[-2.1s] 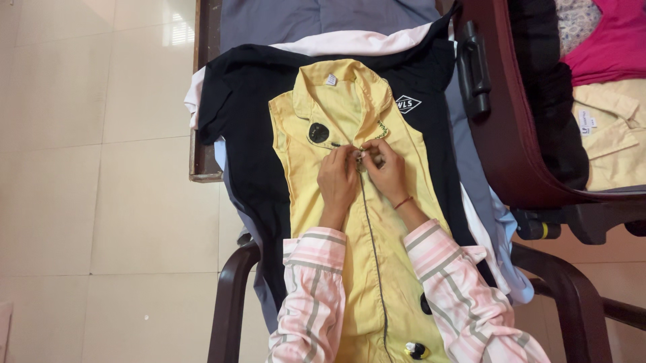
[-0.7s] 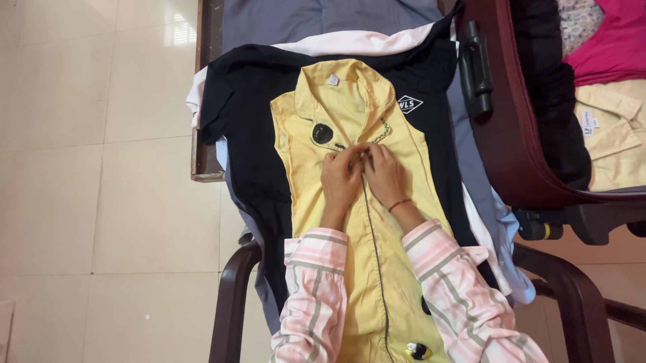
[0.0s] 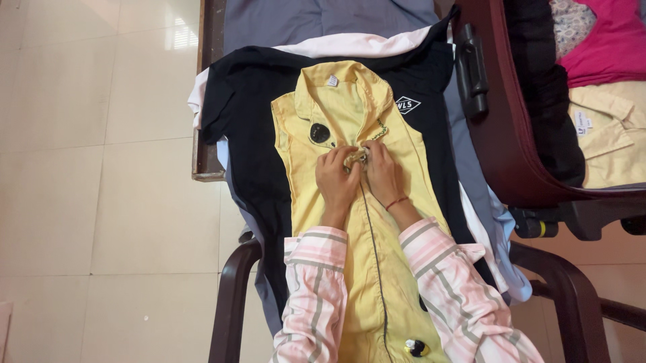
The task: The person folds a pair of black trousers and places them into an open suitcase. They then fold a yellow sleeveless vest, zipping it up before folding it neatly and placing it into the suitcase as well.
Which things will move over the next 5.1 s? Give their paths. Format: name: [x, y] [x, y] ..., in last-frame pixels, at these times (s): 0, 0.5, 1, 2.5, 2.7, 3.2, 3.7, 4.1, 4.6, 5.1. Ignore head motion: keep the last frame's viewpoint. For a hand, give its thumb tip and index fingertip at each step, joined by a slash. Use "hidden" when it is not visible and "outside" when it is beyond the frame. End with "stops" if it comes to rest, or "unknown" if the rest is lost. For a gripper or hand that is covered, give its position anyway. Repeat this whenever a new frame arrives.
right hand: [368, 152]/[366, 144] [364, 155]/[367, 155] [360, 161]/[362, 154] [360, 163]/[365, 154] [362, 164]/[365, 156] [366, 160]/[366, 160] stops

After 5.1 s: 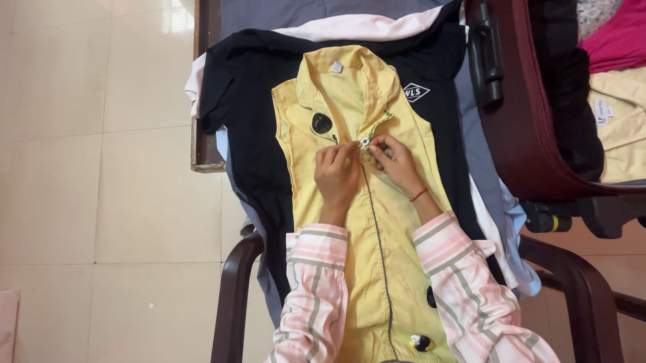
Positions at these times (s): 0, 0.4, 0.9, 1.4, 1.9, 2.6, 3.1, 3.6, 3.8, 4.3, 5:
left hand: [356, 149]/[356, 143] [360, 153]/[357, 140] [359, 151]/[357, 149] [360, 150]/[357, 147] [361, 149]/[357, 146] [347, 149]/[350, 142] [372, 153]/[364, 152] [360, 139]/[357, 141] [366, 137]/[361, 139] [363, 148]/[358, 146] [366, 147]/[361, 148]

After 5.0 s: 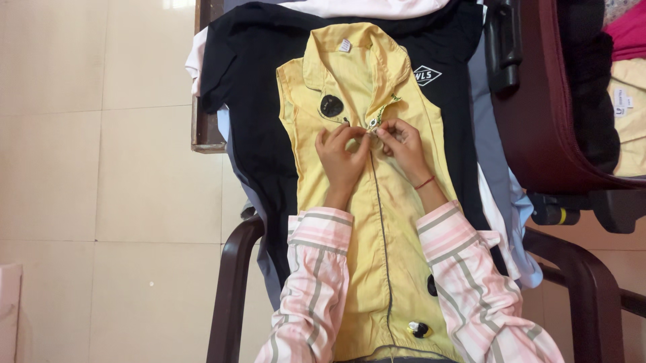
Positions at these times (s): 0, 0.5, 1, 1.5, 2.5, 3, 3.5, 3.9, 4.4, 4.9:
yellow sleeveless vest: [378, 191] [378, 190] [378, 190] [377, 192] [377, 196] [383, 199] [382, 210] [382, 210] [381, 196] [381, 203]
left hand: [369, 135]/[364, 136] [361, 129]/[358, 135] [366, 132]/[363, 133] [374, 140]/[368, 137] [368, 134]/[363, 133] [371, 153]/[365, 129] [353, 197]/[316, 174] [344, 187]/[306, 165] [287, 118]/[275, 102] [292, 148]/[285, 123]
right hand: [379, 131]/[380, 131] [375, 135]/[376, 134] [375, 135]/[374, 134] [380, 129]/[375, 133] [373, 134]/[378, 128] [387, 158]/[395, 154] [420, 224]/[417, 219] [439, 138]/[437, 126] [438, 95]/[446, 90] [430, 124]/[433, 107]

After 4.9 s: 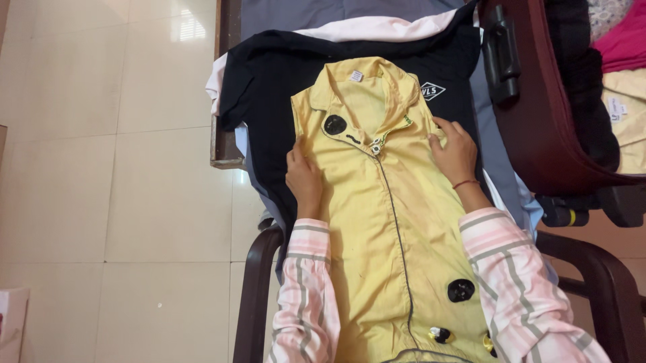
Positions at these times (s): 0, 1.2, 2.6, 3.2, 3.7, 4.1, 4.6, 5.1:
yellow sleeveless vest: [392, 207] [417, 280] [409, 266] [415, 280] [410, 203] [397, 199] stops
left hand: [306, 158]/[300, 135] [399, 215]/[391, 186] [359, 178]/[343, 163] [342, 215]/[330, 212] [301, 25]/[280, 9] [326, 132]/[301, 116] [321, 158]/[301, 143] [320, 161]/[304, 158]
right hand: [432, 135]/[434, 120] [467, 185]/[458, 173] [469, 165]/[469, 158] [455, 218]/[461, 200] [509, 30]/outside [436, 130]/[453, 112] [446, 136]/[457, 141] [468, 121]/[460, 127]

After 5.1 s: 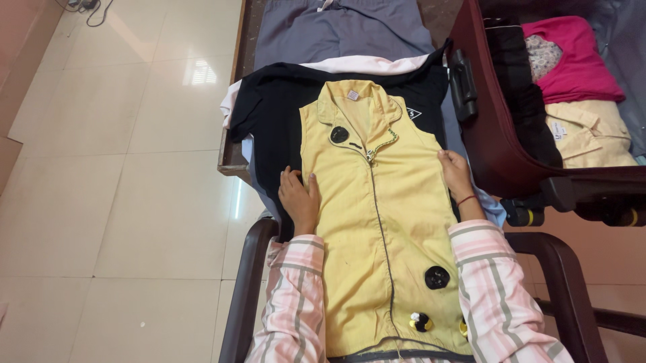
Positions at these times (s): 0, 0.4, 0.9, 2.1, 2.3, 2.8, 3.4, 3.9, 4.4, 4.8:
yellow sleeveless vest: [378, 212] [378, 211] [379, 212] [371, 19] [378, 61] [380, 156] [381, 163] [380, 185] [376, 184] [374, 183]
left hand: [312, 175]/[298, 172] [312, 175]/[304, 181] [313, 177]/[304, 183] outside [274, 96]/[284, 89] [321, 241]/[311, 226] [314, 233]/[323, 210] [325, 275]/[333, 241] [315, 255]/[318, 233] [384, 231]/[389, 196]
right hand: [439, 150]/[433, 155] [435, 159]/[438, 161] [430, 165]/[434, 161] outside [514, 65]/[492, 60] [461, 191]/[451, 177] [463, 234]/[483, 194] [480, 237]/[496, 215] [413, 230]/[421, 212] [424, 221]/[439, 206]

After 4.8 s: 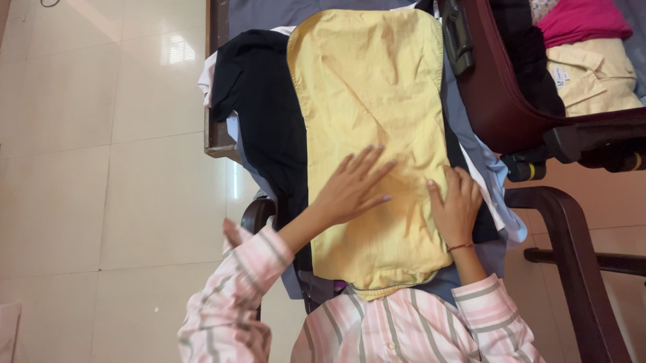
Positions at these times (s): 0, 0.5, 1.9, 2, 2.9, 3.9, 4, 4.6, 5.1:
yellow sleeveless vest: [374, 148] [378, 149] [372, 151] [369, 147] [369, 140] [364, 144] [362, 143] [364, 150] [362, 144]
left hand: [387, 198]/[391, 161] [399, 210]/[407, 176] [416, 216]/[422, 201] [417, 212]/[421, 202] [416, 194]/[423, 197] [415, 190]/[423, 195] [414, 191]/[422, 195] [417, 192]/[423, 203] [416, 192]/[421, 204]
right hand: [429, 184]/[444, 168] [453, 179]/[458, 193] [427, 58]/[436, 61] [427, 49]/[435, 41] [421, 60]/[442, 30] [385, 65]/[385, 37] [372, 77]/[375, 48] [404, 25]/[413, 25] [400, 25]/[395, 16]

